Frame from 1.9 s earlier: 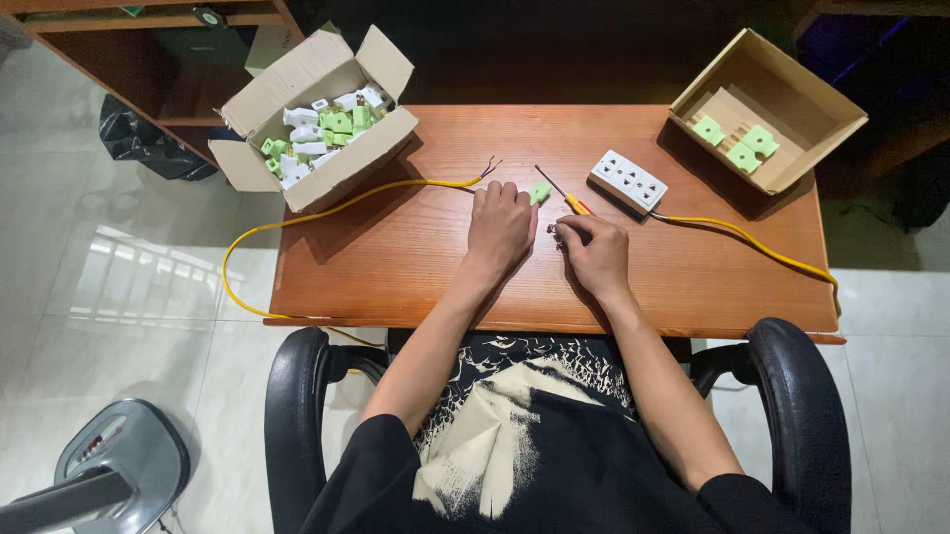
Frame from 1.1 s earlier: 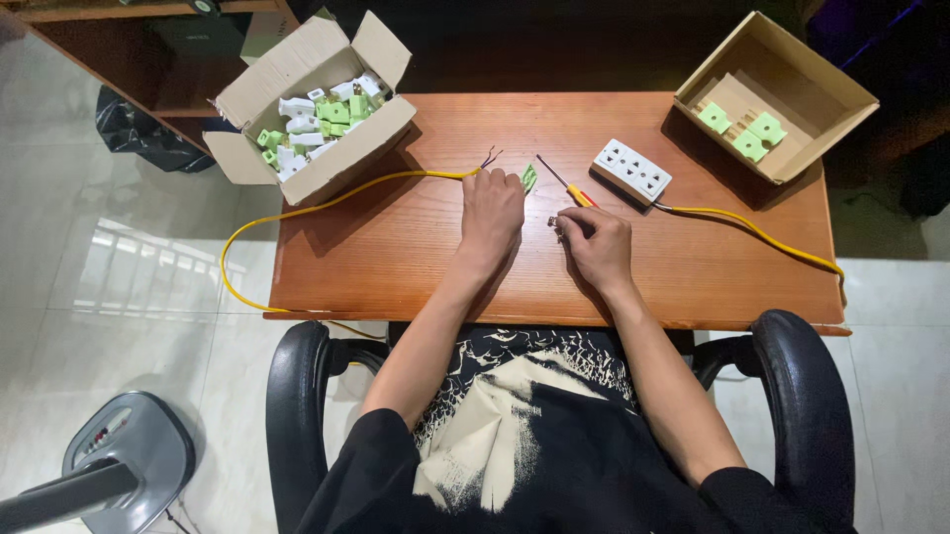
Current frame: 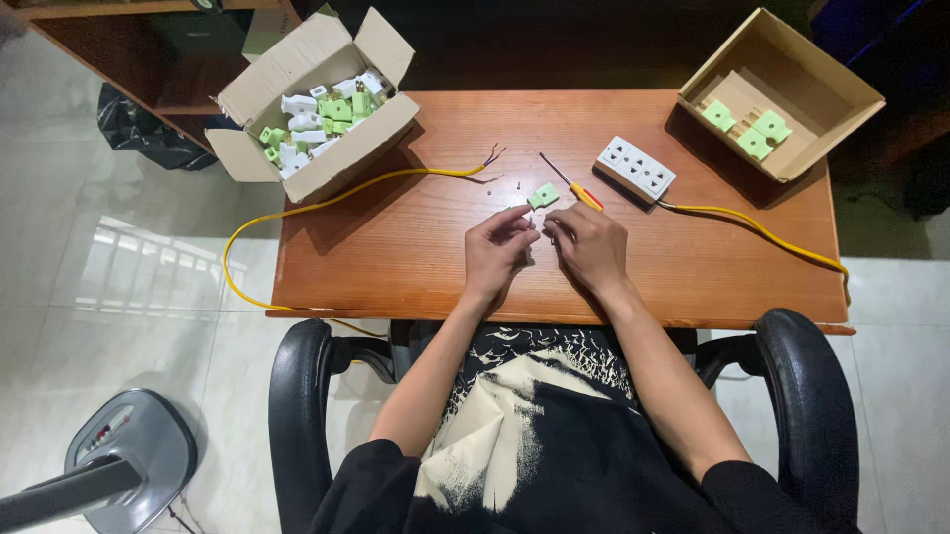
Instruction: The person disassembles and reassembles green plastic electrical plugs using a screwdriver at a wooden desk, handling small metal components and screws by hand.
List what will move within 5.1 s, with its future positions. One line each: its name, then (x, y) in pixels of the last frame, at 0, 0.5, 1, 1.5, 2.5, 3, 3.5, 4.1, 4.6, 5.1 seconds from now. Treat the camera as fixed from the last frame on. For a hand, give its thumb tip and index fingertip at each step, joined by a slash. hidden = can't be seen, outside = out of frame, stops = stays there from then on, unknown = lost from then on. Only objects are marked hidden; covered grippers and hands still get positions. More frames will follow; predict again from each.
yellow and red screwdriver: (573, 185) (580, 189) (591, 238) (588, 239) (588, 241) (596, 239) (596, 241) (594, 240) (599, 242) (602, 245)
small metal plug pin: (531, 224) (528, 235) (528, 234) (527, 229) (532, 232) (539, 233) (540, 235) (540, 234) (544, 241) (546, 242)
left hand: (539, 232)/(526, 206) (540, 242)/(527, 229) (537, 242)/(526, 229) (543, 245)/(531, 232) (545, 241)/(534, 221) (549, 241)/(541, 220) (546, 243)/(541, 222) (544, 242)/(540, 222) (551, 249)/(547, 229) (552, 251)/(547, 228)
right hand: (546, 224)/(547, 218) (589, 207)/(594, 194) (615, 236)/(607, 232) (616, 238)/(606, 234) (621, 232)/(611, 247) (633, 229)/(621, 243) (632, 231)/(621, 246) (630, 231)/(618, 244) (618, 231)/(612, 203) (619, 231)/(616, 203)

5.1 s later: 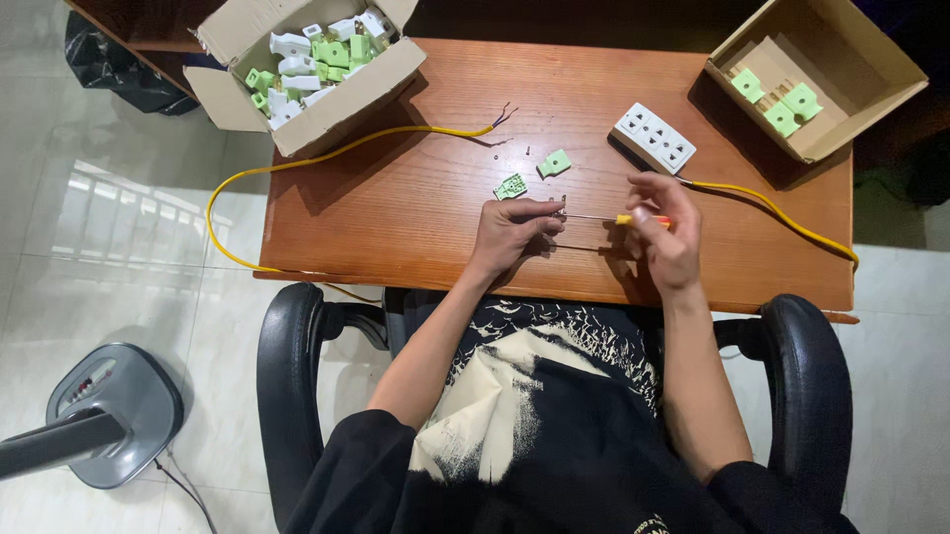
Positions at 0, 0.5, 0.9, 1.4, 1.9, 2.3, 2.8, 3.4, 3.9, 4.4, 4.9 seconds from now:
yellow and red screwdriver: (617, 220) (617, 212) (619, 210) (621, 208) (620, 207) (659, 208) (660, 215) (656, 217) (624, 214) stops
small metal plug pin: (558, 214) (559, 213) (558, 213) (559, 214) (559, 212) (569, 184) (574, 171) (580, 155) stops
left hand: (562, 223)/(558, 199) (563, 228)/(560, 206) (564, 227)/(560, 203) (565, 228)/(562, 206) (566, 227)/(563, 206) (573, 205)/(580, 193) (578, 177)/(585, 166) (570, 213)/(570, 207) (561, 201)/(568, 184) (564, 208)/(563, 191) (557, 202)/(561, 189)
right hand: (636, 206)/(635, 175) (649, 183)/(630, 169) (641, 196)/(636, 165) (631, 211)/(637, 162) (642, 195)/(635, 168) (683, 196)/(671, 186) (687, 201)/(679, 188) (683, 204)/(676, 192) (649, 206)/(640, 196) (642, 207)/(630, 198) (641, 210)/(627, 200)

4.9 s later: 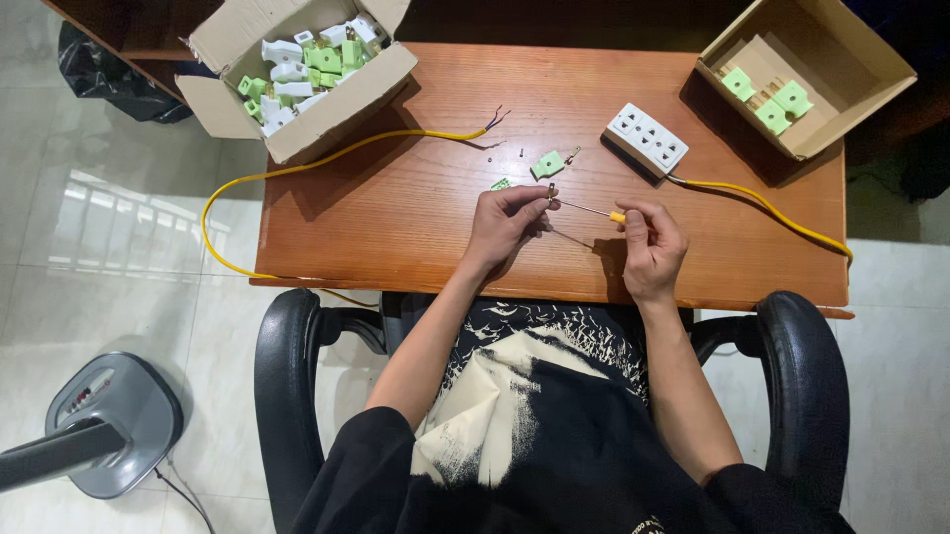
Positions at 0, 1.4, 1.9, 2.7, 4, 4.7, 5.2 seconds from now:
left hand: (549, 202)/(553, 189) (552, 206)/(556, 186) (548, 203)/(551, 193) (561, 216)/(560, 195) (565, 227)/(570, 211) stops
right hand: (632, 208)/(619, 198) (622, 206)/(611, 200) (618, 210)/(625, 177) (632, 199)/(621, 188) (636, 201)/(633, 171) (633, 210)/(633, 177) (645, 195)/(631, 180)

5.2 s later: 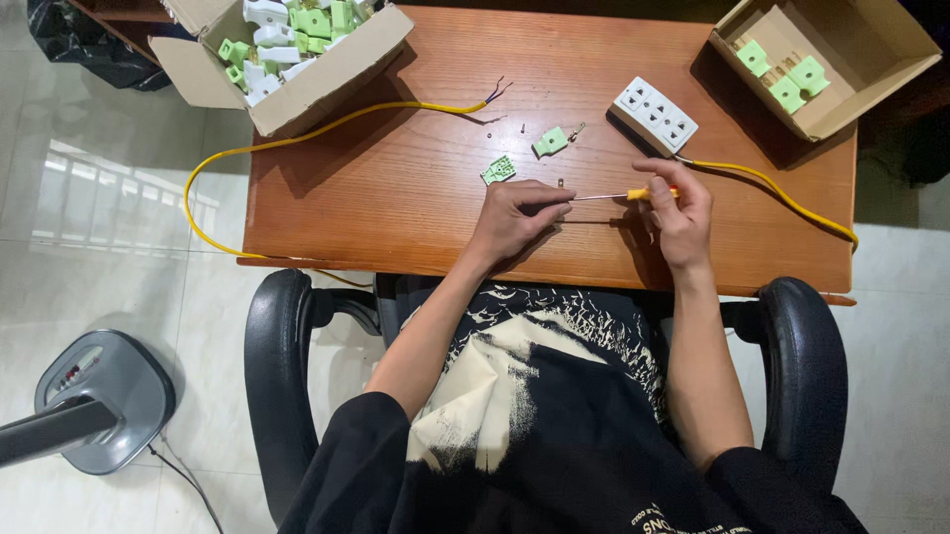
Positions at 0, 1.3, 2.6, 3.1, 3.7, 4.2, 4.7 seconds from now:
yellow and red screwdriver: (628, 194) (623, 168) stops
left hand: (569, 208)/(576, 195) (558, 195)/(571, 188) (561, 205)/(558, 187) stops
right hand: (653, 177)/(639, 161) (569, 187)/(561, 174) (564, 195)/(562, 191) (562, 193)/(566, 187) (562, 196)/(566, 189) (561, 195)/(561, 194) (565, 197)/(562, 202)

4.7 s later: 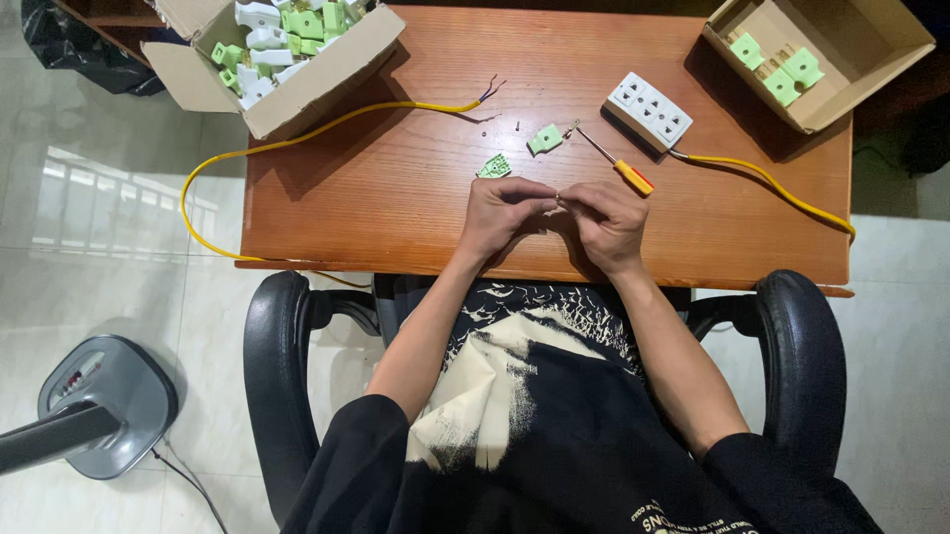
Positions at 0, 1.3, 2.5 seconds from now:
left hand: (559, 204)/(555, 187) (528, 170)/(535, 165) (548, 212)/(552, 196)

